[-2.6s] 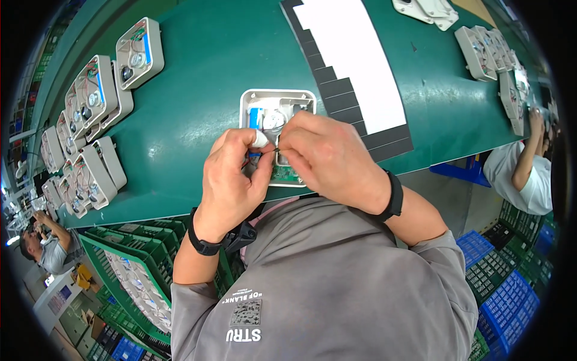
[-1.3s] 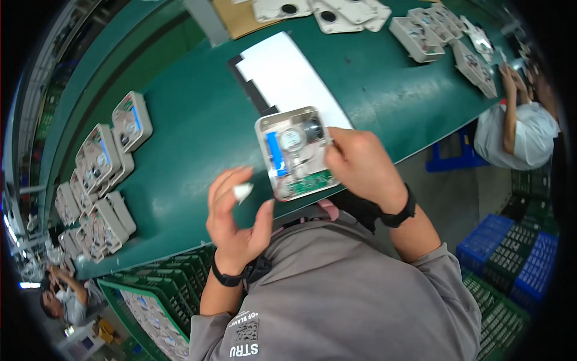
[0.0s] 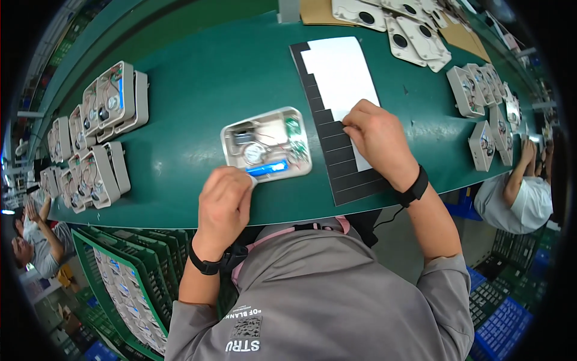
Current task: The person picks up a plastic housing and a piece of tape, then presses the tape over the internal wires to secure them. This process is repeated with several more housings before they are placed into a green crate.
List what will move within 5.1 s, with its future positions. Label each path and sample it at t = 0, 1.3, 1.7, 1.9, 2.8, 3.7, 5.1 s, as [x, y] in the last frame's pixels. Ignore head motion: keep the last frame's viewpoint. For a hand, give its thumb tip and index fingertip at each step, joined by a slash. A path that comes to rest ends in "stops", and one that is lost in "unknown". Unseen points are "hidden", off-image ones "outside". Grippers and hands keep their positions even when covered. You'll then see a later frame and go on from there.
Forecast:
beige plastic housing with blue battery: [267, 144] [266, 162] [251, 171] [246, 171] [243, 175] stops
small black tape strip: hidden [361, 139] [359, 140] [345, 146] [273, 175] [275, 171] [273, 175]
left hand: [242, 183]/[243, 177] [277, 168]/[267, 148] [265, 185]/[259, 170] [268, 182]/[250, 168] [270, 185]/[255, 172] [272, 179]/[258, 184] [269, 180]/[252, 163]
right hand: [348, 129]/[348, 125] [367, 135]/[368, 137] [366, 135]/[367, 136] [296, 160]/[298, 159] [281, 174]/[280, 165] [285, 170]/[286, 166] [285, 175]/[279, 167]

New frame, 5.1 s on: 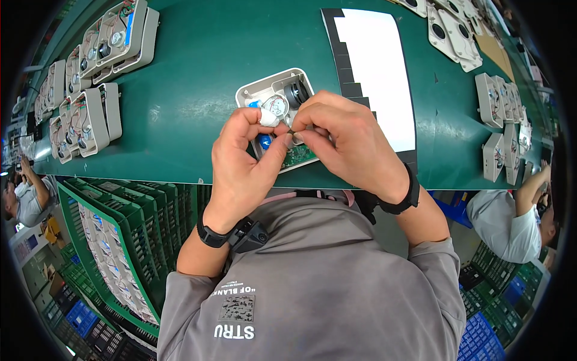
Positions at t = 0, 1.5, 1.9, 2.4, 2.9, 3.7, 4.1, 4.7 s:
beige plastic housing with blue battery: [280, 122] [285, 119] [284, 120] [284, 118] [285, 120] [299, 132] [327, 149] [326, 145]
small black tape strip: [291, 133] [288, 130] [286, 132] [285, 132] [290, 136] [299, 141] [329, 157] [328, 159]
left hand: [285, 138]/[269, 115] [278, 138]/[273, 120] [276, 140]/[270, 118] [277, 135]/[270, 116] [278, 137]/[274, 128] [284, 157]/[274, 134] [283, 113]/[278, 93] [306, 124]/[304, 108]
right hand: [306, 134]/[301, 125] [304, 135]/[298, 131] [300, 135]/[294, 129] [298, 132]/[298, 129] [302, 133]/[302, 131] [337, 131]/[338, 128] [337, 128]/[339, 120] [332, 116]/[333, 114]

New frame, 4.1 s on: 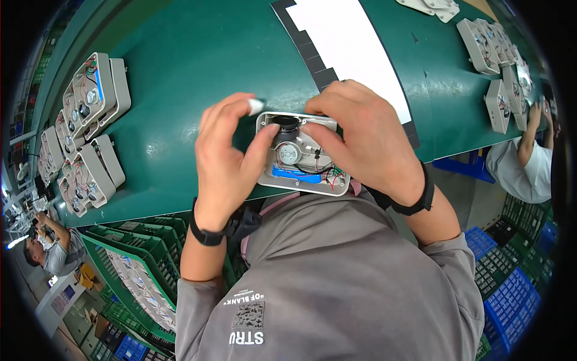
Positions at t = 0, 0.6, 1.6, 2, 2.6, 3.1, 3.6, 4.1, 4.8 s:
beige plastic housing with blue battery: [303, 153] [305, 149] [439, 99] [476, 99] [499, 102] stops
beige plastic housing with blue battery: [94, 87] [94, 87] [94, 87] [94, 87] [94, 87] [84, 77] [277, 134] [260, 132] [263, 132]
left hand: [261, 123]/[248, 106] [290, 125]/[283, 109] [292, 110]/[285, 87] [264, 141]/[264, 128] [132, 83]/[102, 86] [95, 94]/[83, 90] [253, 172]/[258, 163] [293, 161]/[257, 129] [282, 145]/[267, 127]
right hand: [319, 123]/[318, 114] [311, 111]/[312, 109] [412, 130]/[455, 97] [466, 116]/[496, 107] [505, 105]/[513, 100] [362, 99]/[358, 89] [365, 99]/[366, 98] [366, 103]/[365, 99] [385, 94]/[380, 93]

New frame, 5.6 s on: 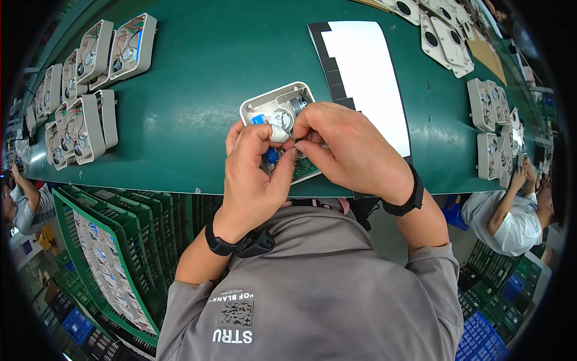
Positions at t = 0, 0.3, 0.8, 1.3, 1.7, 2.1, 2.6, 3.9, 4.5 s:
beige plastic housing with blue battery: [283, 134] [283, 136] [286, 133] [288, 135] [288, 135] [289, 136] [291, 136] [299, 138] [368, 140]
left hand: [290, 155]/[280, 137] [293, 156]/[279, 139] [290, 149]/[279, 143] [289, 154]/[279, 135] [287, 153]/[278, 131] [288, 156]/[274, 145] [286, 155]/[283, 146] [280, 144]/[277, 125] [264, 154]/[264, 143]
right hand: [304, 142]/[304, 133] [303, 142]/[304, 131] [308, 141]/[303, 135] [308, 142]/[302, 136] [310, 146]/[304, 140] [308, 148]/[305, 141] [311, 154]/[307, 148] [316, 137]/[320, 138] [377, 140]/[376, 148]

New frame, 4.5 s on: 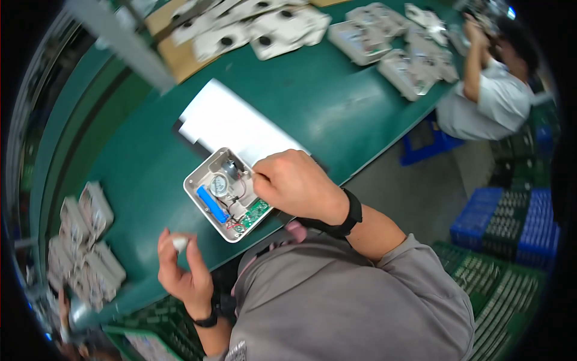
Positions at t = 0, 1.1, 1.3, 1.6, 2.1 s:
beige plastic housing with blue battery: [229, 194] [375, 91] stops
beige plastic housing with blue battery: [96, 208] [102, 203] [130, 200] [179, 214] [173, 219]
left hand: [190, 241]/[183, 236] [113, 202]/[102, 192] [146, 220]/[139, 208] [197, 247]/[192, 241] [194, 221]/[154, 217]
right hand: [262, 174]/[271, 177] [253, 164]/[245, 157] [254, 163]/[250, 160] [257, 158]/[256, 158] [273, 153]/[273, 153]

